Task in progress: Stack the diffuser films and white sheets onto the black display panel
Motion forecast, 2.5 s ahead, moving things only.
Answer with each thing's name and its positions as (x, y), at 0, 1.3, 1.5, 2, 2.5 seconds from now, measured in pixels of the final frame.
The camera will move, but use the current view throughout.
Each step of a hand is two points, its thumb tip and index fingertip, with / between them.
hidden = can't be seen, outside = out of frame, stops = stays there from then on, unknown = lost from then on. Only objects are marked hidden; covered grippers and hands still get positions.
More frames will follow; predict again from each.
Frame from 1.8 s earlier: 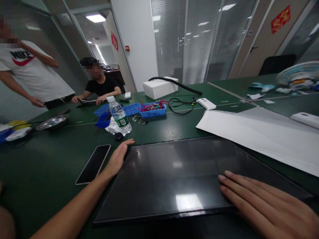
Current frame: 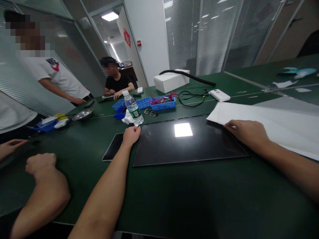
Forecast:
black display panel: (187, 140) (180, 143) stops
translucent diffuser film: (287, 105) (227, 135) stops
left hand: (142, 130)/(139, 127) (142, 129)/(140, 136) stops
right hand: (227, 126)/(229, 126) (202, 156)/(189, 154) (200, 157)/(189, 155) (201, 158)/(190, 156) (209, 156)/(194, 149)

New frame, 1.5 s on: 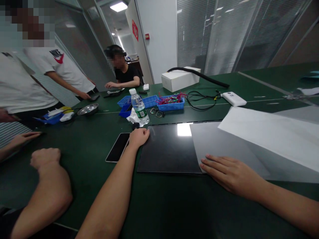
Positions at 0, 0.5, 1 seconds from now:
right hand: (214, 172)/(201, 167) (215, 173)/(202, 168) (225, 171)/(207, 162)

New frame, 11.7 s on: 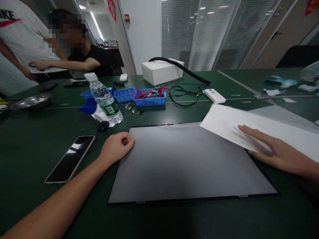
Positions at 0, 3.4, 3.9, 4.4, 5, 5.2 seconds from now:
white sheet: (262, 131) hidden (244, 127) stops
translucent diffuser film: (284, 115) hidden hidden hidden (208, 153) (203, 152)
left hand: (135, 140)/(128, 145) (126, 135)/(127, 136) (126, 136)/(127, 136) (127, 136)/(128, 137) (127, 136)/(128, 137) (126, 136)/(127, 133)

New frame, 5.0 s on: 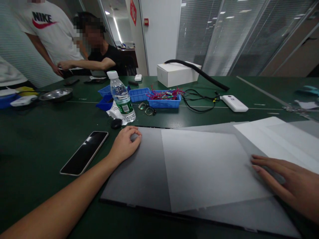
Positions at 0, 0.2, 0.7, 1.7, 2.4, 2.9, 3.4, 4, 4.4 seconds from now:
translucent diffuser film: (224, 166) (219, 164) (205, 164) (197, 163) (192, 166) (192, 166) (189, 166) stops
right hand: (259, 173)/(251, 163) (254, 179)/(244, 166) (250, 193)/(233, 175) (253, 184)/(239, 169) (249, 185)/(233, 165) (253, 182)/(239, 165) (255, 183)/(241, 168) stops

